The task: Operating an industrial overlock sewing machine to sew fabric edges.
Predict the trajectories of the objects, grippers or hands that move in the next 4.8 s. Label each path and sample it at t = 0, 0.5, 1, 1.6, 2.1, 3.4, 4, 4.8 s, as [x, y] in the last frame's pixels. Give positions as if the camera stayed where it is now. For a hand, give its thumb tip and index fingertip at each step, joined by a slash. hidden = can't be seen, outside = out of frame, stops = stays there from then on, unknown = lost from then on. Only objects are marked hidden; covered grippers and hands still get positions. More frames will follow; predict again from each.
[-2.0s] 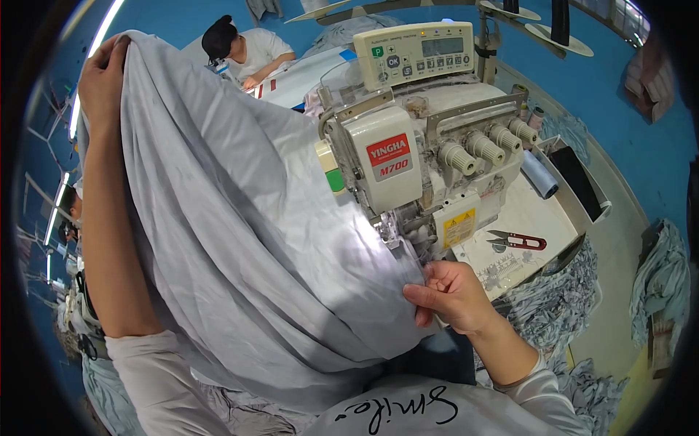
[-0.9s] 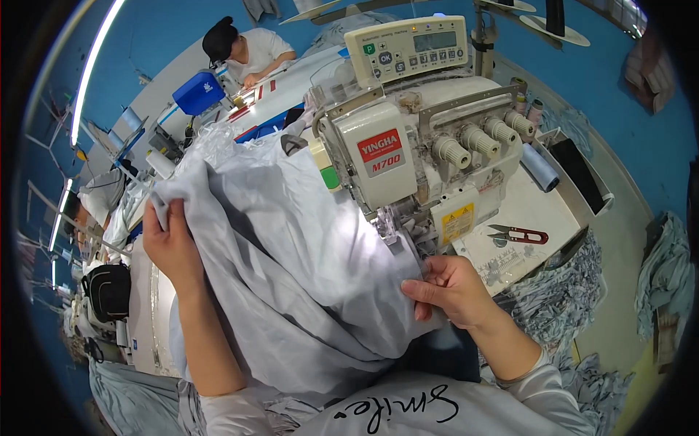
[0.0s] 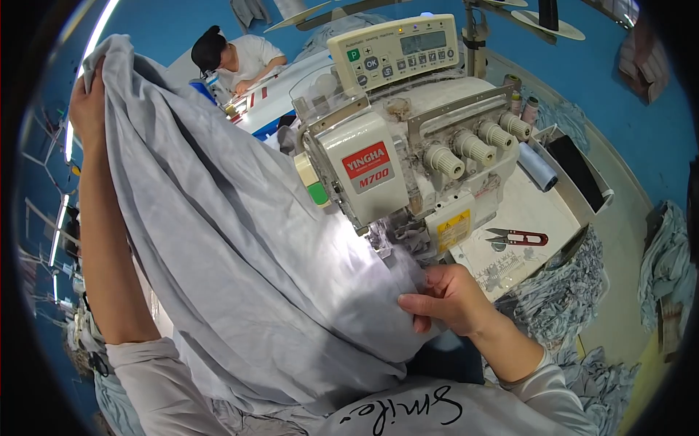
light gray fabric sheet: [257, 251] [268, 248] [286, 275] [289, 284] [291, 280] [286, 266] [269, 255] [267, 251]
bunch of gray fabric trimmings: hidden hidden [426, 247] [506, 246] stops
left hand: [104, 61]/[96, 67] [120, 79]/[110, 82] [318, 337]/[305, 315] [273, 329]/[269, 323] [247, 289]/[242, 289] [231, 175]/[207, 160] [376, 313]/[380, 302] [376, 309]/[379, 304]
right hand: [402, 301]/[410, 305] [398, 304]/[409, 308] [418, 277]/[436, 263] [400, 302]/[416, 308] [402, 298]/[409, 306] [400, 296]/[402, 302] [410, 303]/[402, 291] [423, 291]/[408, 278]

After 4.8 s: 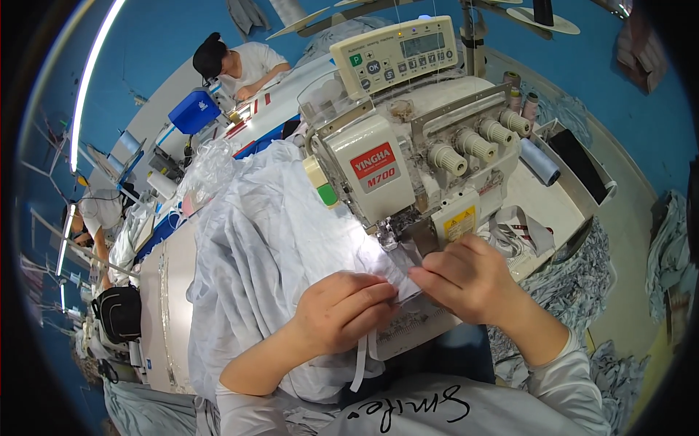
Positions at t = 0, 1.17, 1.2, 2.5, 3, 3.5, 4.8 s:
light gray fabric sheet: [278, 253] [269, 251] [267, 251] [264, 295] stops
left hand: [387, 306]/[389, 301] [362, 279]/[369, 269] [360, 273]/[367, 262] [355, 323]/[384, 303] [353, 297]/[386, 272] [353, 298]/[383, 275] [353, 284]/[376, 266]
right hand: [432, 287]/[417, 275] [416, 301]/[405, 290] [407, 320]/[395, 307] [446, 357]/[449, 329] [443, 305]/[433, 292] [446, 298]/[441, 296] [420, 295]/[423, 300]

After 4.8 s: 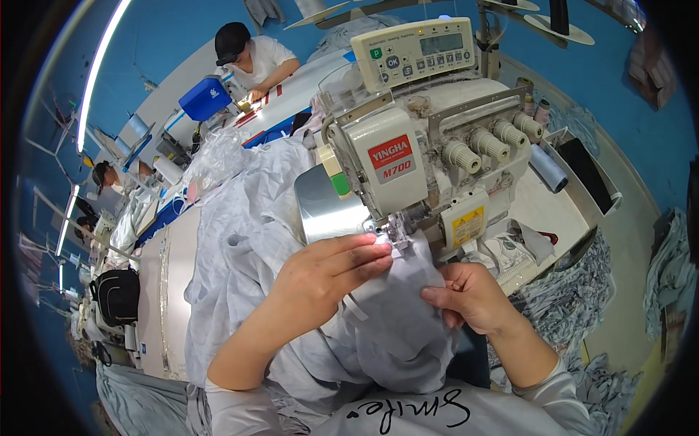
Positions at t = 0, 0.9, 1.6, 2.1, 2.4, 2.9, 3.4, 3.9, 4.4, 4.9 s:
light gray fabric sheet: [268, 278] [306, 300] [314, 289] [233, 393] [219, 383] [244, 429] outside [342, 314] [303, 315] [317, 315]
left hand: [358, 277]/[383, 260] [321, 211]/[340, 196] [327, 429]/[327, 422] [312, 397]/[284, 400] [350, 401]/[319, 392] [94, 373]/[96, 363] unknown
right hand: [424, 293]/[426, 297] [420, 372]/[426, 358] [383, 358]/[382, 338] [136, 435]/[139, 427] [111, 427]/[136, 416] outside/[265, 434] unknown

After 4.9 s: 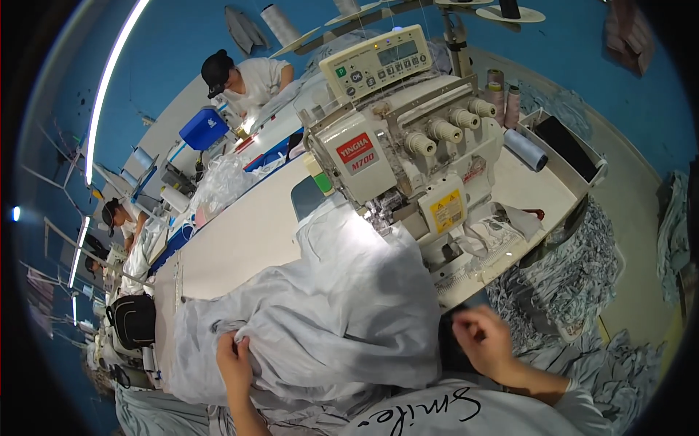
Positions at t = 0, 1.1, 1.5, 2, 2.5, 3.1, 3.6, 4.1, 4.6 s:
light gray fabric sheet: [328, 316] [350, 302] [339, 302] [337, 298] [318, 284] [295, 261] [297, 248] [311, 284] [284, 246]
left hand: [248, 342]/[242, 337] [262, 395]/[265, 393] [230, 359]/[228, 350] [208, 319]/[205, 314] [174, 258]/[170, 246] [133, 190]/[134, 180] [153, 178]/[168, 170] [206, 263]/[208, 262] [152, 164]/[154, 166]
right hand: [456, 329]/[458, 320] [406, 271]/[411, 282] [407, 271]/[415, 284] [406, 274]/[415, 284] [404, 275]/[417, 285] [406, 279]/[419, 285] [409, 279]/[415, 283] [406, 276]/[421, 282] [409, 277]/[433, 280]

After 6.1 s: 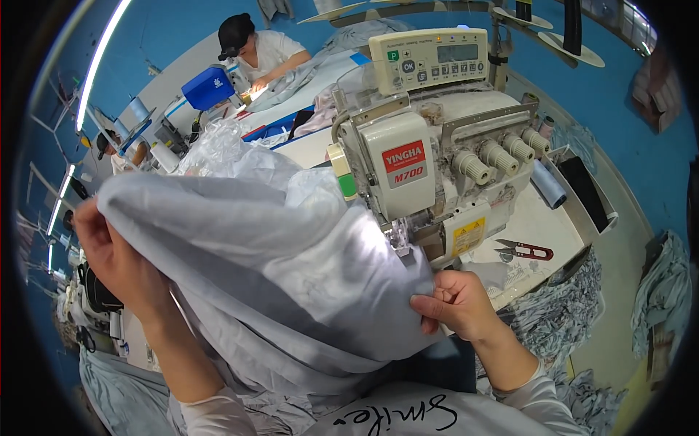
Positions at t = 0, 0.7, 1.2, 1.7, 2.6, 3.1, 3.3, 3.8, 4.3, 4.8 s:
light gray fabric sheet: [284, 278] [320, 294] [314, 299] [301, 285] [287, 277] [295, 273] [296, 276] [296, 282] [304, 283] [293, 265]
left hand: [112, 202]/[113, 198] [263, 295]/[246, 257] [272, 337]/[259, 324] [251, 336]/[227, 324] [158, 193]/[149, 169] [293, 330]/[288, 314] [251, 313]/[249, 304] [173, 202]/[173, 193] [223, 260]/[218, 250] [160, 143]/[156, 136]
right hand: [415, 301]/[435, 311] [392, 342]/[406, 337] [406, 305]/[407, 312] [414, 297]/[417, 311] [411, 302]/[427, 308] [409, 301]/[431, 310] [414, 300]/[439, 310] [415, 299]/[441, 309] [415, 300]/[422, 304] [415, 300]/[429, 309]

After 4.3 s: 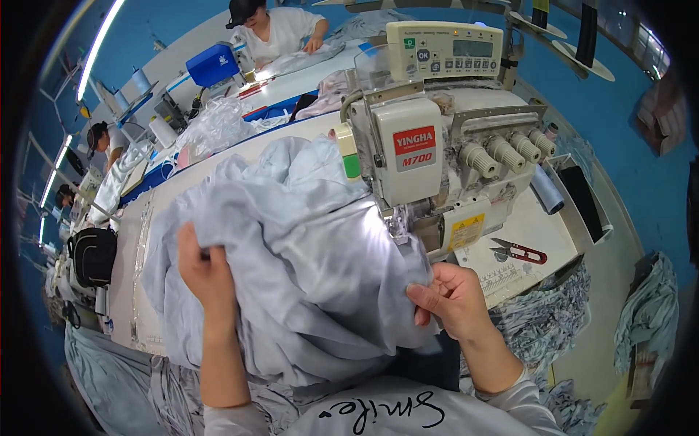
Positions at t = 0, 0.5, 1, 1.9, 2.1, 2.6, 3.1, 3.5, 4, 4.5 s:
light gray fabric sheet: [295, 267] [286, 247] [275, 217] [255, 186] [292, 215] [261, 222] [262, 221] [261, 221] [263, 217] [221, 224]
left hand: [211, 238]/[207, 227] [156, 112]/[152, 105] [163, 32]/[160, 31] outside [217, 47]/[189, 30] [392, 306]/[424, 263] [377, 290]/[400, 268] [371, 300]/[391, 282] [356, 277]/[387, 251] [311, 233]/[330, 211]
right hand: [410, 292]/[417, 296] [410, 291]/[424, 302] [411, 293]/[419, 302] [406, 299]/[408, 303] [405, 291]/[407, 296] [413, 346]/[418, 327] [407, 291]/[411, 299] [414, 288]/[418, 301] [408, 285]/[413, 266] [522, 260]/[532, 243]

